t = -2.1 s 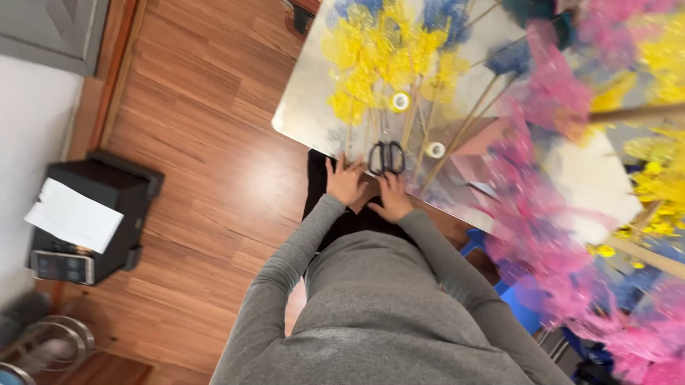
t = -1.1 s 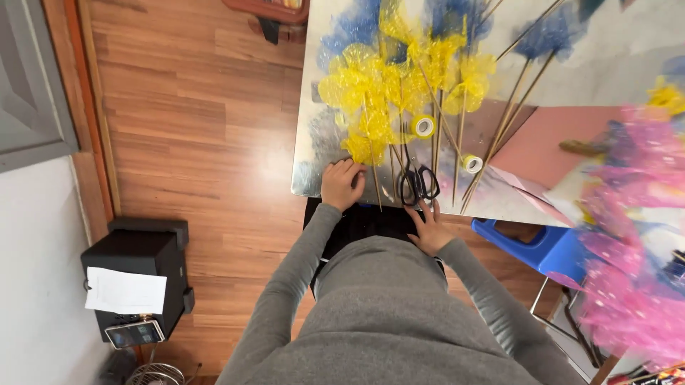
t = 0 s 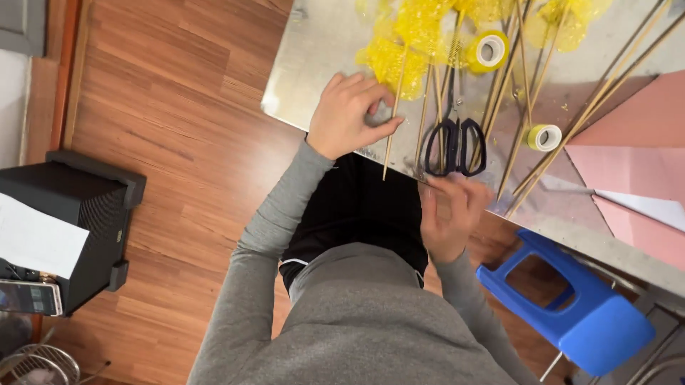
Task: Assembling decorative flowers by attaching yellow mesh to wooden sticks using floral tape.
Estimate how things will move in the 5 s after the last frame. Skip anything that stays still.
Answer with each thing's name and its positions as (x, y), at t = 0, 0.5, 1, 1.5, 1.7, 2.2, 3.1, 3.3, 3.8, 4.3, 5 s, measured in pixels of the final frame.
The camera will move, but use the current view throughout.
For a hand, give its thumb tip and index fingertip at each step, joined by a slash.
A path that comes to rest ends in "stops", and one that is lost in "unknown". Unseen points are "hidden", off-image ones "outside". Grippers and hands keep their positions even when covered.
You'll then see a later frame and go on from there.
wooden stick with yellow mesh petals: (405, 59) (455, 23) (459, 18) (453, 63) (456, 82) (525, 104) (514, 72) (499, 49) (501, 44) (517, 35) (513, 158)
glittery yellow mesh petal piece: (387, 64) (387, 64) (387, 64) (387, 64) (387, 64) (387, 64) (379, 44) (385, 49) (419, 59) (407, 76) (429, 178)
small yellow mesh scrap: hidden (382, 2) (382, 2) (382, 2) (382, 2) (382, 2) (361, 135) (356, 163) hidden hidden hidden
left hand: (402, 120)/(387, 108) (398, 88)/(396, 65) (392, 111)/(400, 86) (423, 153)/(435, 135) (433, 150)/(416, 166) (498, 178)/(484, 187) (356, 34)/(353, 33) (359, 56)/(356, 47) (418, 51)/(417, 35) (387, 74)/(381, 34) (381, 208)/(384, 195)
right hand: (431, 186)/(430, 177) (397, 37)/(395, 50) (434, 75)/(418, 54) (437, 172)/(431, 150) (444, 187)/(438, 168) (492, 177)/(498, 162) (469, 108)/(481, 95) (470, 77)/(462, 58) (410, 70)/(446, 36) (437, 45)/(471, 59) (436, 194)/(463, 205)

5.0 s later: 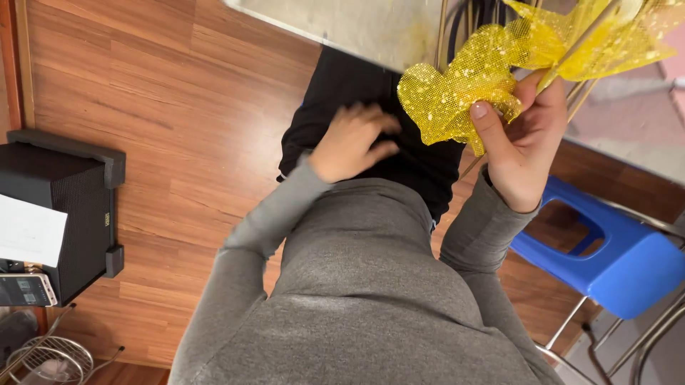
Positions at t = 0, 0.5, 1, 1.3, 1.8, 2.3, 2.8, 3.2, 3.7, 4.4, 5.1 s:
wooden stick with yellow mesh petals: (567, 53) (455, 61) outside outside outside outside outside outside outside outside outside
glittery yellow mesh petal piece: (458, 94) (396, 130) outside outside outside outside outside outside outside outside outside
small yellow mesh scrap: hidden hidden (402, 54) outside stops
left hand: (395, 147)/(397, 131) (392, 125)/(397, 116) (409, 60)/(417, 34) outside outside outside outside outside outside outside outside
right hand: (478, 102)/(520, 110) (406, 146)/(439, 148) outside outside outside outside outside outside outside outside outside

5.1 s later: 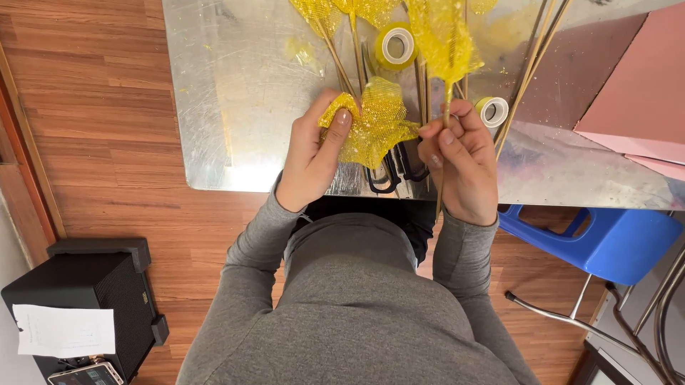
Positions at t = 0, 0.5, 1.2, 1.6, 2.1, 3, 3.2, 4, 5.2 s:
wooden stick with yellow mesh petals: (449, 62) (453, 63) (422, 68) (382, 83) (420, 84) (399, 82) (391, 82) (389, 69) (447, 46)
glittery yellow mesh petal piece: (370, 126) (378, 128) (379, 133) (376, 134) (377, 130) (417, 122) (413, 121) (406, 123) (436, 120)
left hand: (342, 111)/(362, 108) (351, 114)/(375, 113) (365, 113)/(380, 121) (355, 108)/(368, 82) (361, 111)/(384, 98) (380, 119)/(396, 132) (412, 137)/(386, 170) (400, 130)/(410, 92) (418, 190)/(429, 130)
right hand: (444, 134)/(448, 110) (456, 126)/(443, 105) (428, 141)/(426, 120) (411, 157)/(420, 132) (430, 143)/(431, 123) (414, 158)/(408, 128) (416, 157)/(406, 133) (407, 164)/(401, 144) (427, 153)/(431, 132)

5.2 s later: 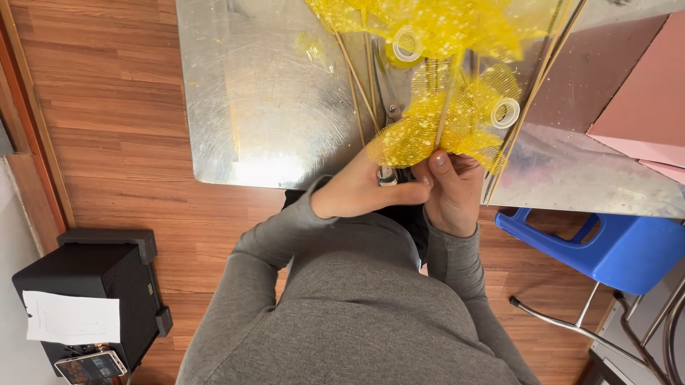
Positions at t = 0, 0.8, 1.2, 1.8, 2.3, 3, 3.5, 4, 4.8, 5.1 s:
wooden stick with yellow mesh petals: (458, 48) (451, 53) (453, 53) (441, 45) (446, 49) (440, 59) (443, 65) (430, 60) (423, 64) (428, 59)
glittery yellow mesh petal piece: (444, 123) (440, 111) (440, 113) (432, 103) (436, 107) (433, 118) (438, 124) (431, 120) stops
left hand: (423, 193)/(437, 133) (406, 129)/(431, 110) (420, 142)/(431, 104) (418, 128)/(423, 98) (426, 129)/(433, 95) (426, 139)/(436, 121) (419, 127)/(435, 124) (426, 159)/(421, 129) (427, 150)/(423, 141) (428, 155)/(428, 143)
right hand: (434, 155)/(439, 134) (431, 149)/(425, 153) (432, 153)/(429, 146) (438, 141)/(440, 119) (435, 145)/(435, 135) (439, 147)/(426, 145) (432, 152)/(423, 154) (426, 155)/(424, 142) (424, 164)/(414, 161) (427, 158)/(422, 165)

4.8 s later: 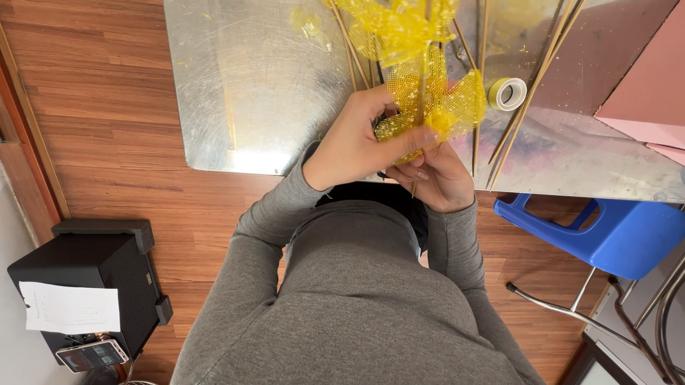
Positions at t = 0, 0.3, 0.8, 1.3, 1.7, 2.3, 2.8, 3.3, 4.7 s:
wooden stick with yellow mesh petals: (424, 41) (429, 35) (426, 39) (473, 46) (484, 46) (466, 34) (452, 54) (484, 45) (503, 78)
glittery yellow mesh petal piece: (430, 107) (429, 105) (436, 106) (449, 108) (454, 101) (442, 100) (437, 113) (464, 101) (444, 106)
left hand: (428, 133)/(423, 123) (429, 139)/(429, 126) (413, 123)/(413, 129) (436, 166)/(417, 53) (420, 111)/(415, 106) (464, 169)/(470, 139) (431, 138)/(429, 71) (430, 90)/(447, 63) (436, 156)/(415, 163)
right hand: (424, 149)/(413, 146) (428, 142)/(422, 150) (422, 149)/(414, 137) (423, 160)/(423, 118) (432, 144)/(424, 121) (427, 134)/(424, 124) (423, 140)/(425, 117) (443, 136)/(439, 136) (455, 140)/(431, 114)

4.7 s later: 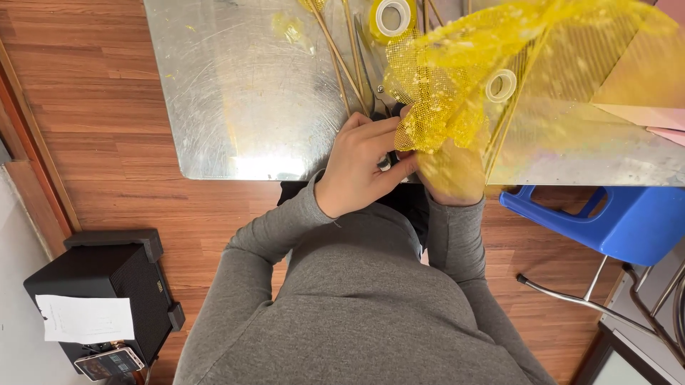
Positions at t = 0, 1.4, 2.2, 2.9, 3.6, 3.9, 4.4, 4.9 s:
wooden stick with yellow mesh petals: (492, 70) (416, 38) (423, 43) (438, 46) (443, 60) (434, 67) (435, 48) (418, 56)
glittery yellow mesh petal piece: (433, 102) (420, 99) (422, 98) (433, 106) (431, 115) (430, 117) (435, 105) (426, 115)
left hand: (426, 154)/(405, 162) (434, 120)/(380, 128) (426, 130)/(378, 133) (414, 97)/(425, 104) (437, 107)/(387, 125) (439, 107)/(431, 87) (428, 147)/(420, 116) (416, 141)/(402, 103)
right hand: (448, 136)/(423, 110) (419, 140)/(415, 126) (424, 139)/(416, 143) (422, 143)/(420, 157) (424, 153)/(414, 128) (419, 152)/(410, 115) (432, 142)/(428, 141) (427, 152)/(411, 143)

